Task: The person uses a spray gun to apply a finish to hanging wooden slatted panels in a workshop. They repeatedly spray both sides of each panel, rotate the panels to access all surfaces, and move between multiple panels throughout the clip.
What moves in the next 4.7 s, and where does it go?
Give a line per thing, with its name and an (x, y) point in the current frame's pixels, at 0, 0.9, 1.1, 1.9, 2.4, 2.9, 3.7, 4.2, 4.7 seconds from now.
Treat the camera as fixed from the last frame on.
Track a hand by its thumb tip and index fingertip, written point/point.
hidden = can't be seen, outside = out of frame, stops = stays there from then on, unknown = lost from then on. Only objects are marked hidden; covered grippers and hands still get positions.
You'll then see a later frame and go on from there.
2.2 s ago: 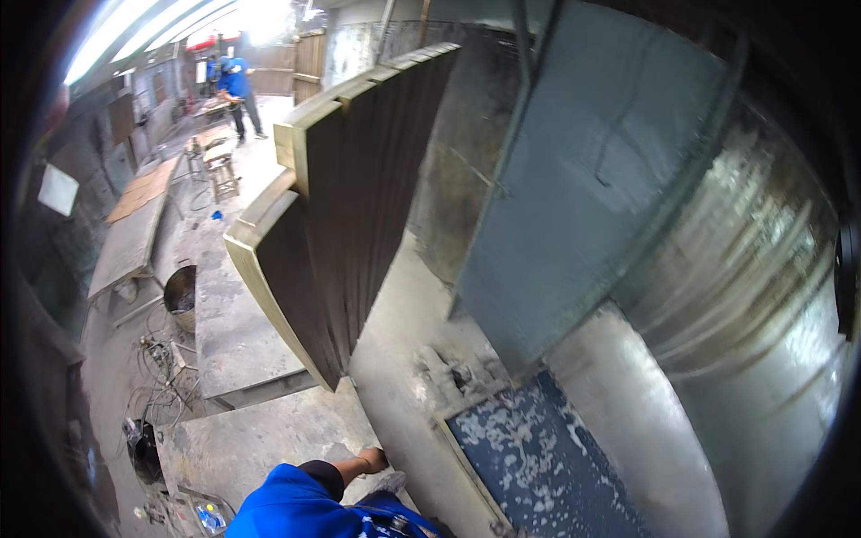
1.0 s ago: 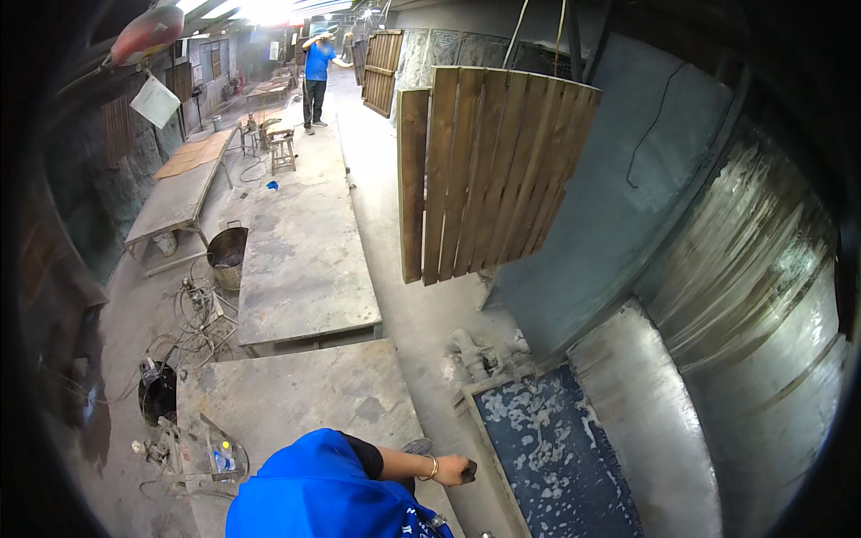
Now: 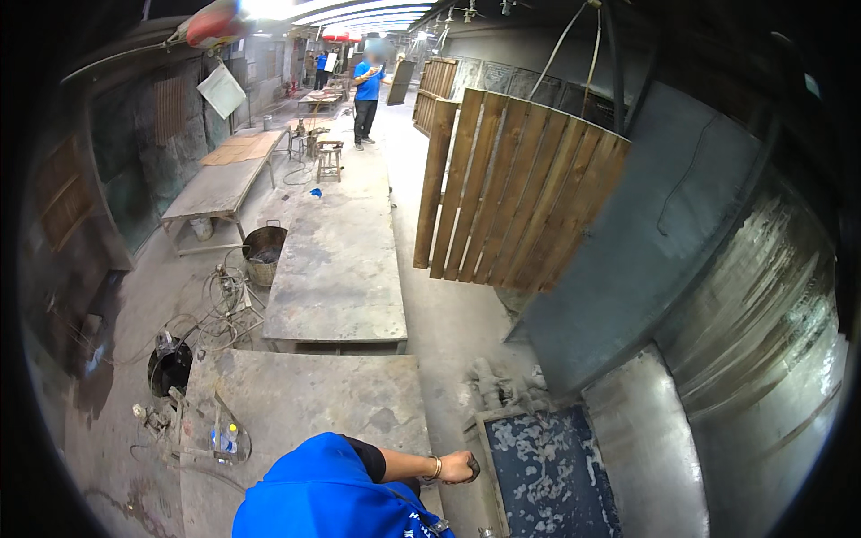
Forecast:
left hand: (465, 476)/(464, 481) (478, 497)/(475, 495) (480, 498)/(477, 495) (479, 494)/(475, 491) (482, 494)/(479, 495) (482, 516)/(481, 525) outside unknown

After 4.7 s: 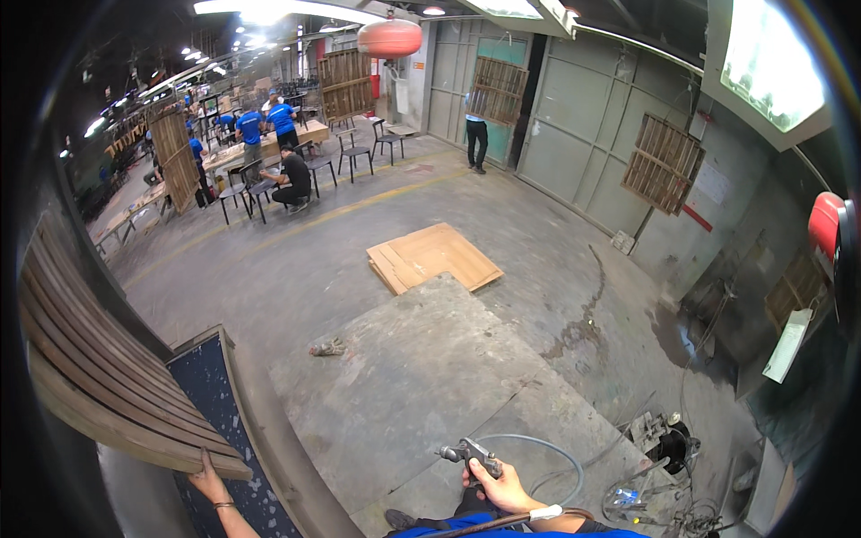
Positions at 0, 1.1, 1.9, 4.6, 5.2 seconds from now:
metal spray gun with hose: (471, 456) (542, 344) (507, 286) (529, 244) (532, 254)
slatted wooden panel: (108, 370) (206, 405) hidden hidden hidden
left hand: (201, 451)/(190, 452) (208, 431)/(203, 444) (219, 395)/(206, 421) unknown
right hand: (472, 462)/(466, 467) (544, 346)/(538, 356) (506, 287)/(510, 300) (537, 241)/(528, 251) (541, 254)/(528, 257)

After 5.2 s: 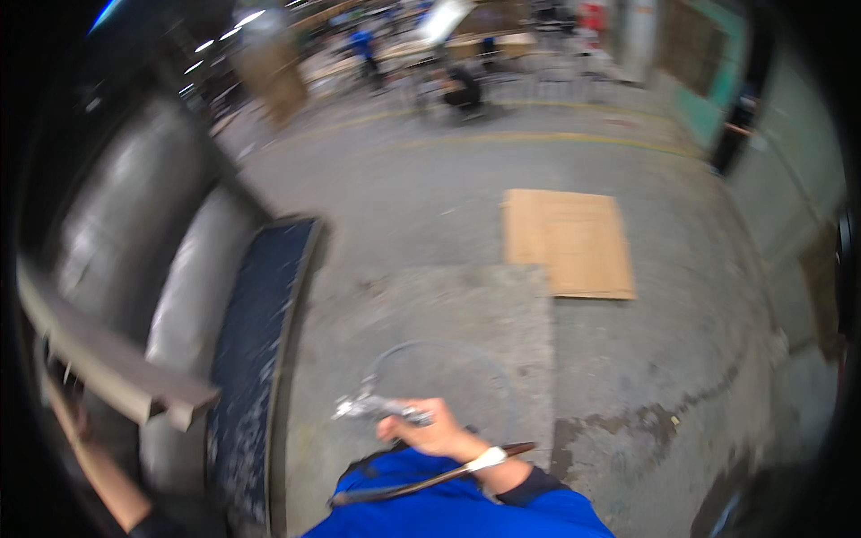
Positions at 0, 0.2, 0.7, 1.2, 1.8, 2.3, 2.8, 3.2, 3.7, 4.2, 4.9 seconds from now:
metal spray gun with hose: (379, 408) (374, 415) (370, 425) (348, 414) (394, 426) (371, 423) (339, 422) (261, 411) (196, 395) (160, 416) (147, 406)
slatted wooden panel: hidden (109, 370) (111, 378) (102, 369) (120, 359) (124, 387) (105, 412) (94, 402) (74, 405) (74, 411) (71, 404)
right hand: (386, 422)/(374, 404) (391, 428)/(377, 409) (400, 433)/(369, 415) (352, 420)/(344, 406) (443, 428)/(397, 414) (390, 431)/(380, 413) (341, 412)/(357, 430) (256, 400)/(273, 419) (193, 397)/(203, 403) (157, 421)/(163, 416) (148, 413)/(147, 403)

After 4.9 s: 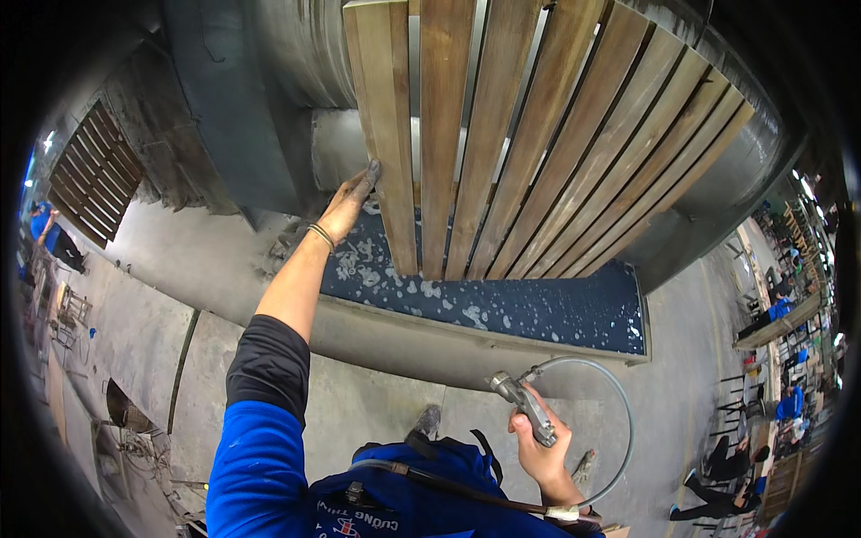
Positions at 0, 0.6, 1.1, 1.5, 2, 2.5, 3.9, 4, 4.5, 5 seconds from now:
metal spray gun with hose: (522, 402) (596, 356) (436, 390) (448, 377) (401, 339) (439, 369) (445, 386) (442, 401) (677, 465) (480, 415)
slatted wooden panel: (525, 148) (538, 123) (450, 116) stops
left hand: (375, 166)/(382, 167) (362, 145)/(365, 135) (338, 154)/(358, 163) (307, 394)/(305, 395) (287, 419)/(291, 423) (279, 428)/(282, 433) (300, 424)/(304, 425) (297, 431)/(302, 435) (292, 408)/(296, 413) (296, 430)/(300, 436)
right hand: (510, 416)/(523, 390) (563, 465)/(614, 343) (420, 399)/(450, 375) (404, 458)/(491, 361) (369, 358)/(421, 313) (386, 440)/(481, 353) (432, 390)/(451, 376) (431, 398)/(449, 391) outside/(692, 413) (479, 409)/(489, 398)

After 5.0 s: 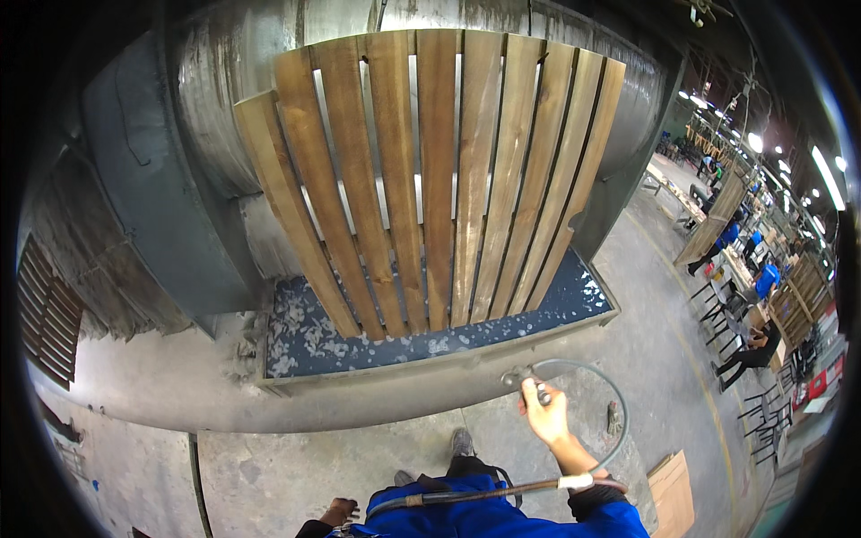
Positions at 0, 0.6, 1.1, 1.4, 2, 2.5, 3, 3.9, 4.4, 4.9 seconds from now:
metal spray gun with hose: (527, 385) (605, 309) (596, 314) (684, 247) (619, 299) (637, 266) (638, 259) (615, 260) (645, 215) (578, 313)
left hand: (356, 499)/(363, 504) (377, 476)/(380, 475) (377, 516)/(380, 520) (400, 479)/(404, 478) (422, 507)/(431, 509) (435, 481)/(436, 481) (437, 521)/(444, 522) (434, 507)/(439, 507) (439, 481)/(441, 482) (358, 500)/(362, 500)
right hand: (526, 379)/(526, 371) (620, 331)/(606, 297) (604, 335)/(597, 305) (726, 298)/(679, 240) (637, 309)/(618, 293) (651, 280)/(629, 259) (649, 269)/(631, 249) (623, 265)/(611, 254) (661, 220)/(639, 206) (582, 307)/(577, 327)

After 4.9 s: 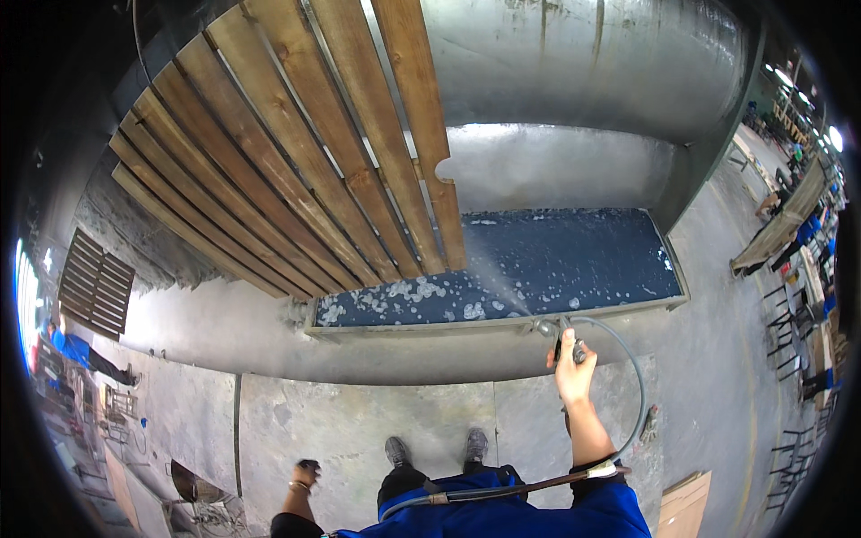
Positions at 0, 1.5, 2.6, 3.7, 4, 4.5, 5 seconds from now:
metal spray gun with hose: (561, 336) (233, 449) hidden (492, 445) (361, 427) (93, 308) (118, 225)
slatted wooden panel: (303, 155) (211, 215) (259, 148) (250, 168) (219, 200) (215, 190) (226, 185)
left hand: (314, 463)/(319, 464) (166, 363)/(154, 328) (254, 261)/(217, 235) (221, 303)/(210, 288) (169, 332)/(170, 329) (172, 326)/(179, 321) (176, 310)/(183, 307)
right hand: (568, 329)/(556, 356) (214, 537)/(253, 436) unknown

